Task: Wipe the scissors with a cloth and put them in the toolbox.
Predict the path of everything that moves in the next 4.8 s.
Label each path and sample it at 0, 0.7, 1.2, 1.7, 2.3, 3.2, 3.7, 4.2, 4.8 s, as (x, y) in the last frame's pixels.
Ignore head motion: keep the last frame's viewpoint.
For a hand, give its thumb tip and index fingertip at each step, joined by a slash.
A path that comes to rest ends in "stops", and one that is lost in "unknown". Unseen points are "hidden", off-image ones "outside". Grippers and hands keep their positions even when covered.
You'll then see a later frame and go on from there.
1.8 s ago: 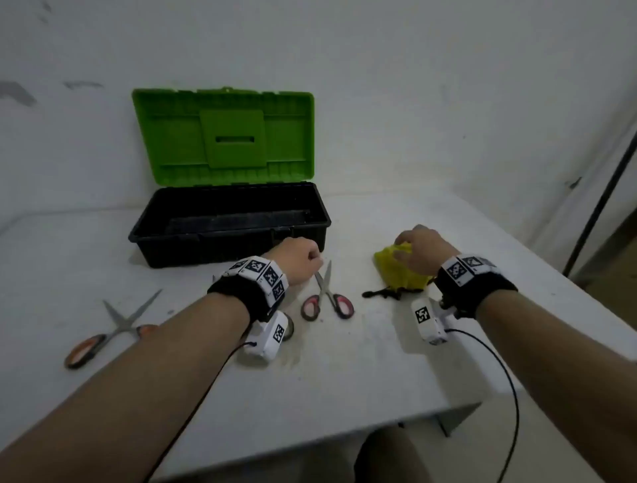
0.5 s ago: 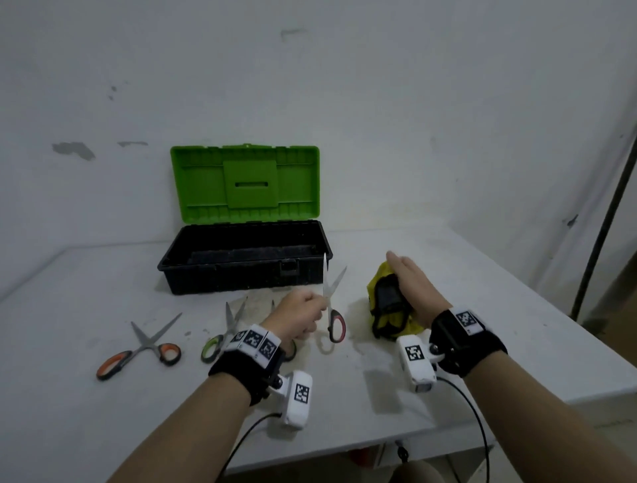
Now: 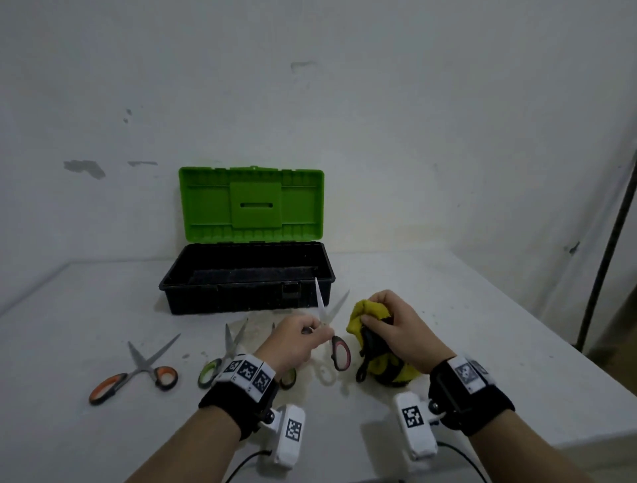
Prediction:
yellow cloth with black trim: (380, 345) (370, 347) (371, 352) (367, 356) (367, 347) (371, 360) (372, 361) (377, 346) (373, 353)
left hand: (332, 326)/(323, 340) (339, 326)/(326, 341) (343, 327)/(328, 341) (339, 326)/(326, 340) (335, 325)/(318, 338) (340, 329)/(324, 340) (339, 331)/(325, 346) (317, 330)/(318, 331) (320, 314)/(317, 310)
right hand: (367, 315)/(369, 310) (350, 312)/(341, 303) (350, 317)/(344, 309) (343, 316)/(340, 310) (351, 302)/(345, 299) (347, 317)/(342, 311) (347, 315)/(344, 314) (366, 292)/(364, 292) (351, 309)/(350, 303)

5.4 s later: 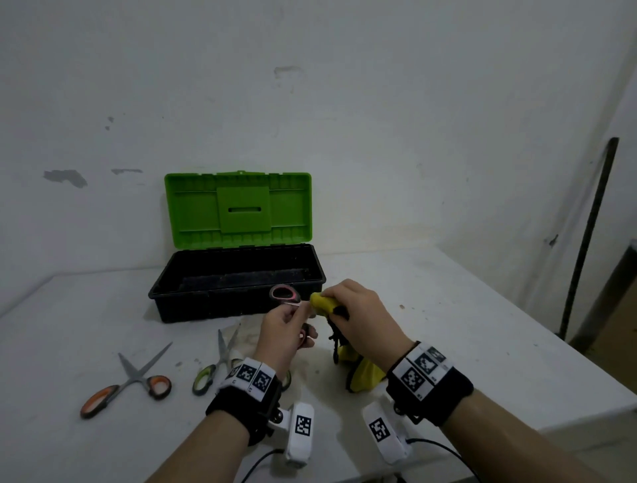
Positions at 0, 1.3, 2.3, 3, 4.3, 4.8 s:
yellow cloth with black trim: (354, 354) (358, 349) (357, 346) (361, 335) (350, 367) (346, 365)
left hand: (306, 302)/(314, 313) (307, 302)/(314, 311) (309, 302)/(316, 311) (303, 301)/(311, 310) (290, 296)/(307, 307) (297, 294)/(314, 303)
right hand: (328, 309)/(320, 297) (335, 292)/(335, 292) (336, 290)/(334, 287) (345, 276)/(346, 277) (314, 321)/(313, 314) (314, 318)/(310, 311)

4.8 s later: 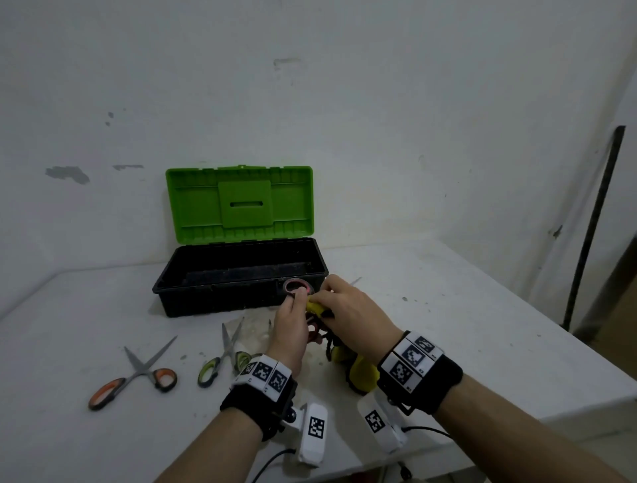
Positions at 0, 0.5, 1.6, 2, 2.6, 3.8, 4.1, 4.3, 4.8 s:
yellow cloth with black trim: (349, 357) (353, 356) (355, 357) (358, 355) (357, 360) (371, 338) (373, 341) (370, 340) (357, 346)
left hand: (299, 287)/(317, 295) (299, 288)/(315, 296) (301, 288)/(318, 294) (301, 290)/(319, 297) (303, 296)/(322, 306) (277, 285)/(318, 306) (316, 299)/(313, 302) (313, 302)/(312, 302) (317, 312)/(312, 312)
right hand: (317, 311)/(313, 304) (323, 310)/(318, 304) (320, 310)/(317, 302) (326, 308)/(322, 301) (322, 313)/(321, 310) (365, 279)/(369, 278) (373, 272)/(368, 279) (358, 296)/(358, 282) (330, 299)/(323, 288)

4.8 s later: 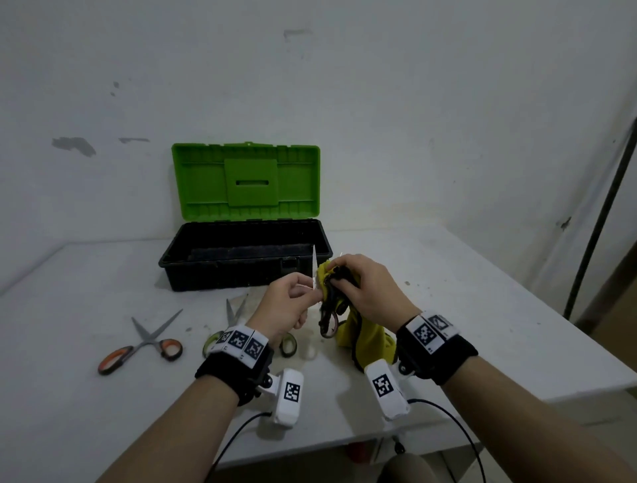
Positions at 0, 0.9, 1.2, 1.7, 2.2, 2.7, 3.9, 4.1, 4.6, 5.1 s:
red-handled scissors: (317, 293) (323, 291) (324, 296) (325, 298) (328, 300) (329, 295) (334, 299) (330, 289) stops
yellow cloth with black trim: (359, 325) (361, 335) (372, 324) (370, 326) (367, 333) (364, 336) stops
left hand: (320, 291)/(316, 291) (331, 291)/(322, 297) (329, 298)/(320, 300) (329, 301)/(323, 301) (331, 302)/(327, 303) (333, 303)/(328, 302) (332, 295)/(313, 272) (326, 283)/(321, 280) (327, 283)/(333, 290) (328, 285)/(333, 288)
right hand: (334, 278)/(327, 267) (338, 293)/(330, 284) (360, 267)/(355, 262) (357, 275)/(352, 270) (348, 282)/(347, 279) (350, 292)/(346, 285) (356, 289)/(354, 286) (356, 285)/(354, 280) (341, 292)/(334, 285) (344, 290)/(339, 287)

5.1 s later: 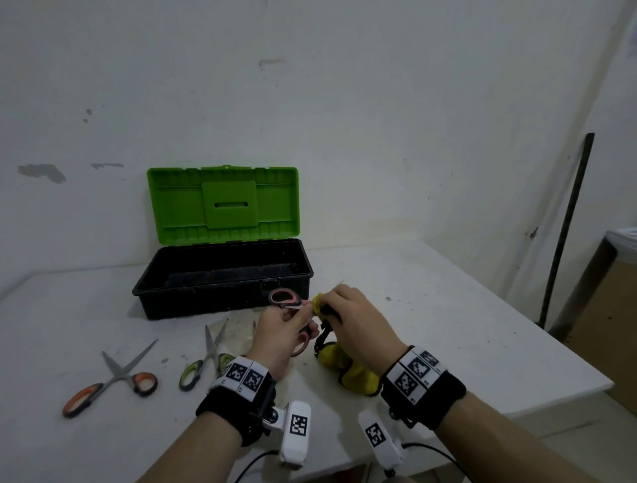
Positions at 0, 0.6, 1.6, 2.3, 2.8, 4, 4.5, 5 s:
red-handled scissors: (307, 310) (307, 312) (304, 313) (311, 310) (299, 310) (308, 318) (305, 323) (302, 321)
yellow cloth with black trim: (344, 359) (356, 343) (358, 344) (358, 349) (338, 353) (335, 362) (332, 371) (333, 372)
left hand: (309, 306)/(314, 309) (302, 305)/(307, 310) (303, 306)/(308, 308) (305, 304)/(311, 313) (304, 304)/(315, 318) (296, 301)/(306, 312) (281, 297)/(300, 311) (288, 297)/(308, 310)
right hand: (325, 311)/(319, 308) (346, 289)/(338, 285) (341, 290)/(337, 286) (339, 289)/(337, 286) (342, 288)/(333, 279) (334, 317)/(325, 311) (312, 323)/(312, 315) (310, 323)/(307, 317)

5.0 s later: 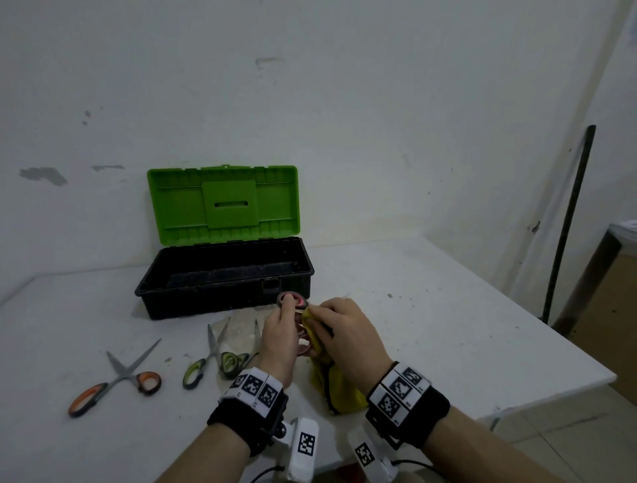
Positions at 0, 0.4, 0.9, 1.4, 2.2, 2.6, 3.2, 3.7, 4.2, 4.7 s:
red-handled scissors: (303, 319) (306, 319) (304, 319) (308, 311) (311, 316) (313, 316) (314, 313) (321, 309) (307, 285) (319, 286)
yellow cloth with black trim: (334, 368) (336, 370) (339, 367) (340, 369) (344, 375) (345, 368) (343, 370) (347, 365) (366, 334) (364, 351)
left hand: (288, 295)/(309, 307) (295, 293)/(315, 313) (287, 293)/(307, 313) (295, 288)/(314, 309) (301, 291)/(322, 305) (301, 292)/(320, 311) (300, 290)/(319, 309) (294, 285)/(313, 297) (273, 273)/(294, 278) (282, 278)/(308, 282)
right hand: (311, 320)/(308, 314) (313, 320)/(309, 318) (318, 312)/(317, 317) (315, 314)/(310, 318) (320, 325)/(312, 324) (327, 309)/(325, 312) (328, 315)/(324, 317) (355, 306)/(350, 309) (367, 288)/(364, 287) (319, 308)/(322, 318)

